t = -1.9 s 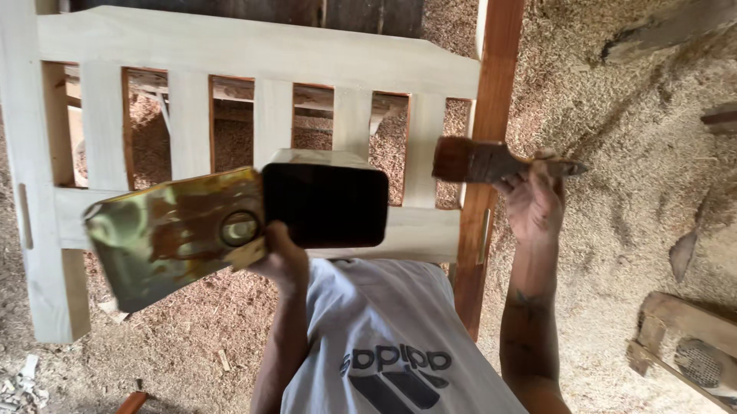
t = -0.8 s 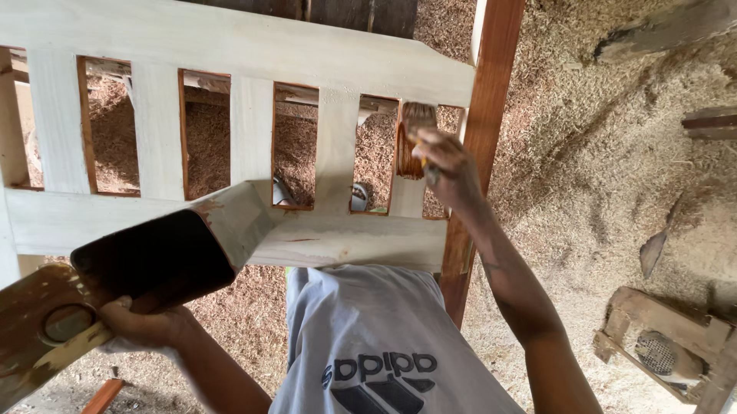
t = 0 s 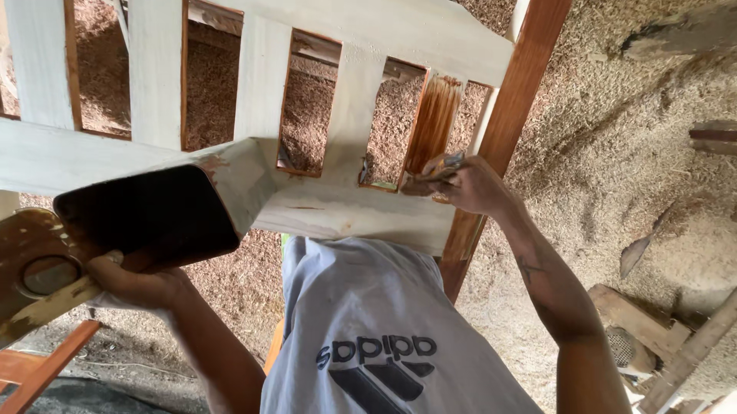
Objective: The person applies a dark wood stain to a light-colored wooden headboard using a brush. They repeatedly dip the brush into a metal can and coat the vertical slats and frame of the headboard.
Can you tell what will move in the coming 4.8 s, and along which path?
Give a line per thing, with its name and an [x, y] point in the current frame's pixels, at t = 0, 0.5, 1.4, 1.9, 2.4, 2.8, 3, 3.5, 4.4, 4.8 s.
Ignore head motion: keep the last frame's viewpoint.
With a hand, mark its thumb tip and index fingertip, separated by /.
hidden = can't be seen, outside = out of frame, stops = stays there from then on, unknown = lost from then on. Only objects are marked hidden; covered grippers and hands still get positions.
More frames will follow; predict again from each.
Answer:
metal stain can with attached open lid: [144, 221] [137, 219] [133, 207] [138, 211] [138, 211] [145, 213] [146, 209] [149, 197] [146, 268] [189, 231]
paintbrush: [433, 176] [448, 146] [439, 115] [452, 119] [440, 189] [429, 165] [449, 81] [429, 176] [294, 244] [187, 299]
left hand: [99, 249]/[70, 219] [97, 250]/[71, 220] [86, 237]/[68, 208] [97, 240]/[75, 209] [93, 242]/[72, 210] [102, 238]/[77, 207] [105, 239]/[77, 207] [111, 232]/[82, 211] [175, 285]/[162, 270] [174, 249]/[173, 240]
right hand: [430, 178]/[426, 170] [442, 156]/[435, 151] [443, 117]/[433, 111] [449, 121]/[440, 113] [429, 193]/[424, 185] [427, 163]/[421, 159] [454, 85]/[447, 75] [426, 184]/[420, 175] [204, 250]/[200, 234] [182, 305]/[169, 289]

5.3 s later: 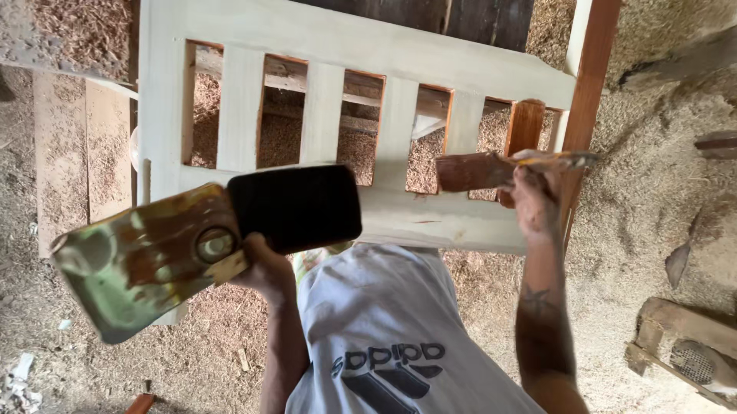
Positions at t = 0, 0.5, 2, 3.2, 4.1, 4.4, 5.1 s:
metal stain can with attached open lid: [280, 212] [294, 212] [285, 226] [281, 227] [282, 225] [287, 225] [303, 225]
paintbrush: [507, 168] [464, 162] [463, 123] [457, 163] [467, 106] [482, 82] [457, 83]
left hand: [253, 237]/[245, 237] [275, 237]/[242, 225] [264, 241]/[231, 224] [257, 245]/[236, 223] [257, 242]/[238, 222] [266, 243]/[239, 227] [276, 249]/[274, 248]
right hand: [515, 175]/[513, 161] [461, 173]/[459, 167] [459, 121]/[453, 119] [456, 166]/[450, 160] [468, 103]/[464, 100] [479, 82]/[476, 76] [447, 93]/[439, 83]

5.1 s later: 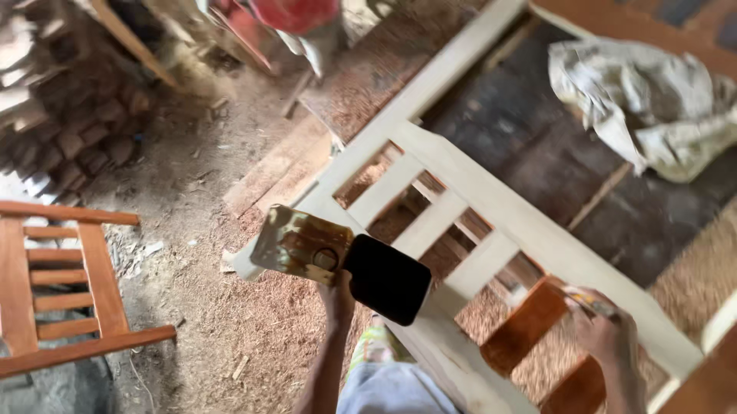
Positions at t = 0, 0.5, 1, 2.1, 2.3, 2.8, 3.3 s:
metal stain can with attached open lid: [374, 276] [387, 272] [391, 271] [418, 270] [418, 266] [420, 263] [398, 282]
paintbrush: [582, 300] [524, 359] [534, 348] [535, 319] [533, 310] stops
left hand: [344, 272]/[344, 270] [359, 275]/[360, 278] [364, 273]/[364, 274] [391, 269]/[393, 265] [391, 264]/[395, 267] [396, 265]/[399, 258] [369, 304]/[368, 300]
right hand: [566, 299]/[566, 286] [517, 312]/[515, 301] [522, 349]/[531, 336] [519, 311]/[530, 308] [519, 309]/[527, 306] [526, 302]/[534, 300] [522, 312]/[533, 307]

